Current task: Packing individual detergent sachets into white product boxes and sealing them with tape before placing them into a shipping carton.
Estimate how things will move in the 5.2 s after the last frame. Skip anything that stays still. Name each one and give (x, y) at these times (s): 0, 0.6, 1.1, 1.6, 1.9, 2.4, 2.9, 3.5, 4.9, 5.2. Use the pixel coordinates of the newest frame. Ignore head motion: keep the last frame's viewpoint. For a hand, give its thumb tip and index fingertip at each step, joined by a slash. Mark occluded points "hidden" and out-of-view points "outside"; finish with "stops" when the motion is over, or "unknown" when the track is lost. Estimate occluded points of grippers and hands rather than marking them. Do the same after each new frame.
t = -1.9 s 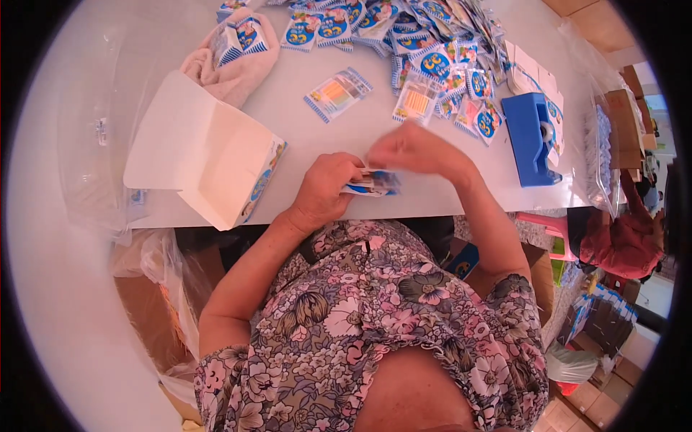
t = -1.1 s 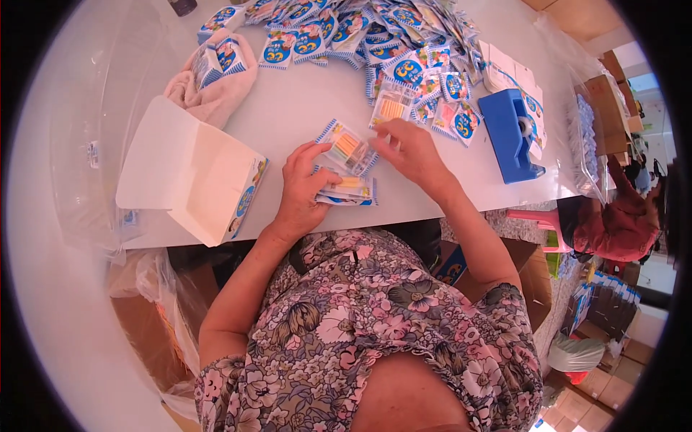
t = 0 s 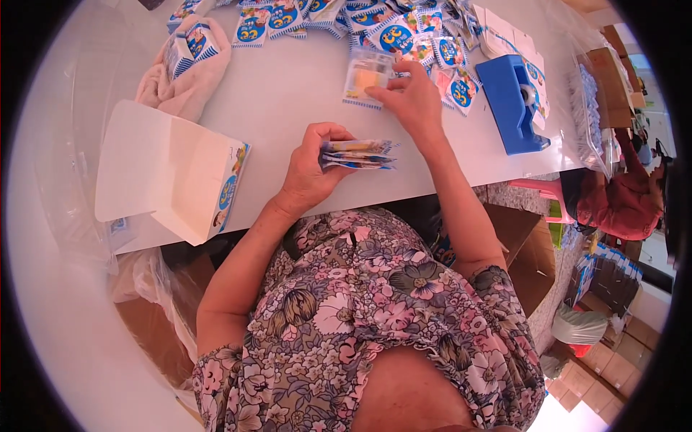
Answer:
stack of blue and white sachets: (358, 154) (359, 160) (360, 161) (372, 167) (374, 167) (374, 166) (375, 170) (377, 166) stops
clear-backed sachet with colored sticks: (368, 78) (372, 99) (371, 128) hidden hidden hidden hidden hidden hidden hidden
left hand: (354, 163)/(342, 133) (355, 168)/(348, 146) (356, 165)/(347, 128) (357, 175)/(362, 152) (361, 175)/(366, 151) (363, 177)/(367, 148) (361, 181)/(366, 149) (366, 181)/(362, 132) (371, 185)/(367, 142) (368, 181)/(369, 137)
right hand: (378, 91)/(395, 73) (401, 98)/(388, 65) (390, 126)/(380, 108) (457, 104)/(464, 89) (440, 136)/(437, 122) (454, 118)/(457, 101) (463, 77)/(452, 60) (416, 58)/(424, 46) (432, 86)/(425, 65) (401, 118)/(398, 106)

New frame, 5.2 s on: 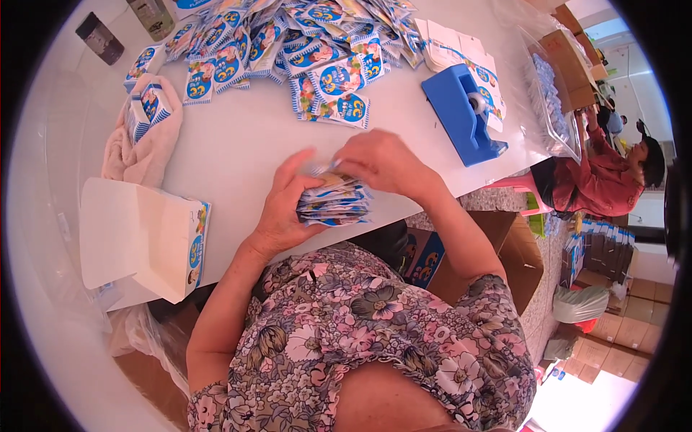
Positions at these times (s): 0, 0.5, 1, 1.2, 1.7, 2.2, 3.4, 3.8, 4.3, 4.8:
stack of blue and white sachets: (333, 201) (335, 199) (337, 201) (334, 202) (335, 198) (335, 195) (336, 197) (330, 194) (326, 190) (350, 176)
left hand: (328, 220)/(321, 179) (330, 222)/(322, 176) (330, 226)/(322, 177) (329, 223)/(321, 177) (328, 226)/(320, 182) (330, 223)/(320, 171) (331, 227)/(324, 170) (334, 226)/(312, 165) (341, 222)/(301, 138) (364, 226)/(321, 122)
right hand: (351, 153)/(347, 142) (362, 109)/(362, 94) (359, 122)/(357, 107) (352, 149)/(346, 142) (347, 123)/(348, 116) (357, 134)/(351, 124) (347, 96)/(340, 88) (340, 208)/(326, 162) (343, 217)/(330, 153) (352, 226)/(365, 128)

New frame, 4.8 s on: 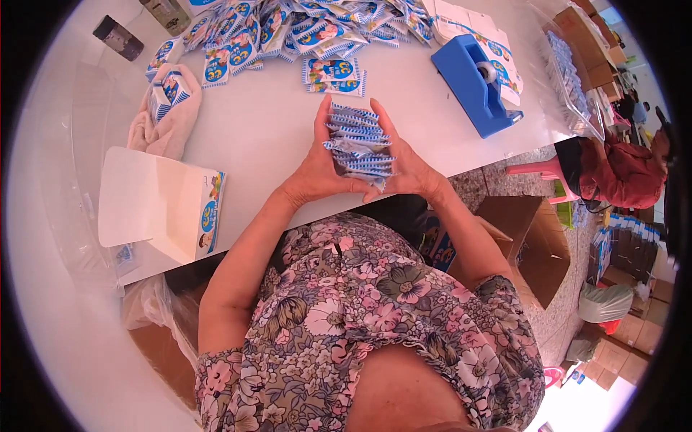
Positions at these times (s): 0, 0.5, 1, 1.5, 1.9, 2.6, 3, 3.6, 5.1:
white product box with open lid: (168, 203) (168, 203) (168, 203) (216, 165) (235, 140) (237, 143) (241, 142) (244, 141) (174, 169)
stack of blue and white sachets: (359, 145) (355, 145) (365, 128) (363, 142) (239, 106) (240, 147) (248, 149) (246, 152) (186, 168)
left hand: (373, 193)/(329, 95) (375, 189)/(335, 103) (210, 261)/(134, 279) (256, 216)/(172, 197) (288, 180)/(209, 156) (292, 180)/(210, 156) (293, 181)/(214, 155) (291, 180)/(214, 153) (309, 168)/(306, 144)
right hand: (363, 195)/(373, 100) (355, 192)/(350, 110) (380, 150)/(374, 94) (383, 163)/(373, 112) (246, 147)/(254, 80) (267, 153)/(254, 100) (287, 108)/(276, 103) (262, 155)/(267, 142) (345, 97)/(328, 75)

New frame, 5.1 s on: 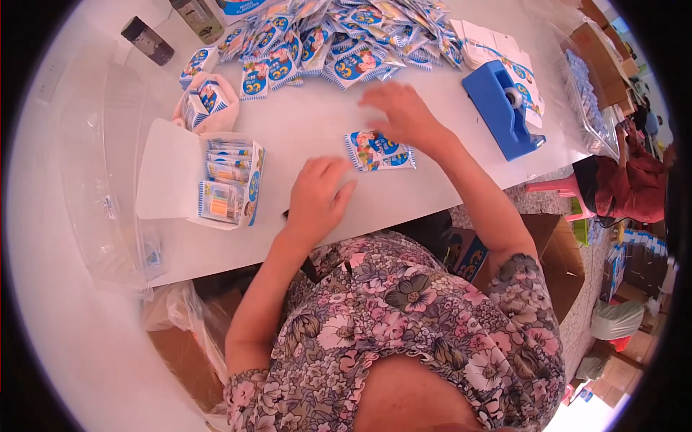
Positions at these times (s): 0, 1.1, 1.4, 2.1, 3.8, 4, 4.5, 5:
stack of blue and white sachets: hidden (363, 160) (346, 170) (371, 185) (378, 187) stops
left hand: (349, 185)/(347, 163) (358, 162)/(354, 152) (351, 174)/(342, 162) (368, 187)/(363, 172) (373, 197)/(369, 174) stops
right hand: (382, 118)/(368, 96) (382, 133)/(377, 127) (398, 177)/(394, 151) (396, 88)/(385, 77) (402, 74)/(399, 66) (415, 96)/(410, 92) (385, 83)/(384, 74) (383, 75)/(386, 66)

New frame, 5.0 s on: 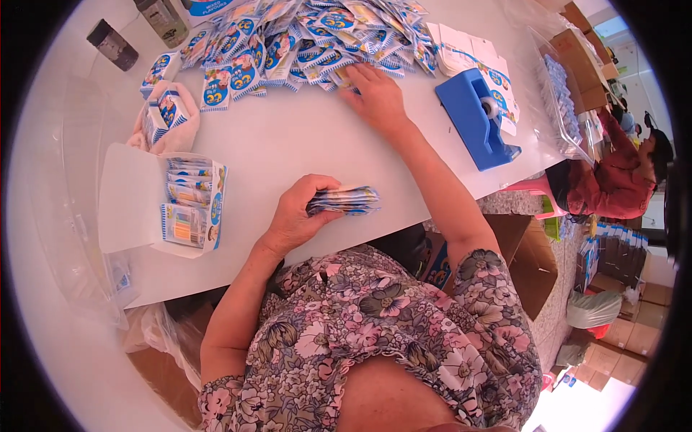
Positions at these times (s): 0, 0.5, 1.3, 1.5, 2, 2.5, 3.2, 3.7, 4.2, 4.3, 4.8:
right hand: (349, 83)/(353, 72) (356, 111)/(351, 113) (355, 102)/(358, 87) (364, 114)/(360, 101) (327, 64)/(324, 62) (397, 123)/(375, 106) (350, 121)/(345, 113) (353, 143)/(346, 131) (331, 84)/(328, 72) (351, 93)/(343, 81) (364, 148)/(354, 139)

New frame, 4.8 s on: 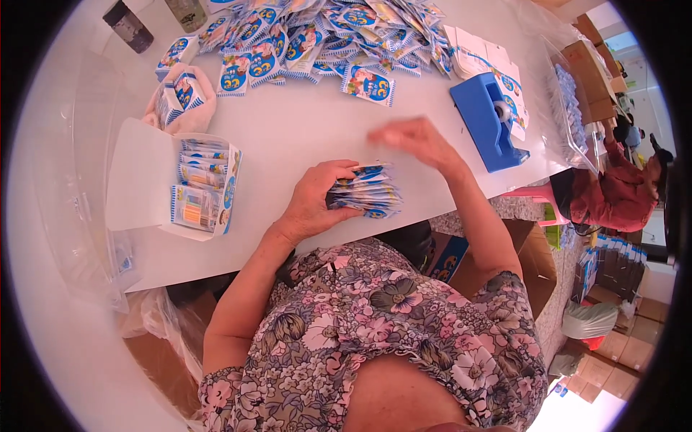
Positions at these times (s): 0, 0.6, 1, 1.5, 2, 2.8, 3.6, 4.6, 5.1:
stack of blue and white sachets: (364, 191) (365, 189) (363, 186) (365, 188) (366, 187) (366, 189) (334, 192) (338, 176) (370, 150)
left hand: (356, 210)/(352, 171) (356, 215)/(353, 172) (356, 205)/(346, 161) (360, 220)/(353, 170) (356, 216)/(351, 171) (358, 217)/(352, 174) (345, 219)/(330, 168) (346, 214)/(332, 141) (238, 225)/(189, 226)
right hand: (380, 142)/(370, 132) (356, 93)/(357, 86) (377, 139)/(370, 133) (381, 84)/(377, 78) (391, 90)/(393, 80) (406, 110)/(404, 107) (355, 219)/(322, 151) (340, 211)/(357, 133) (373, 176)/(380, 132)

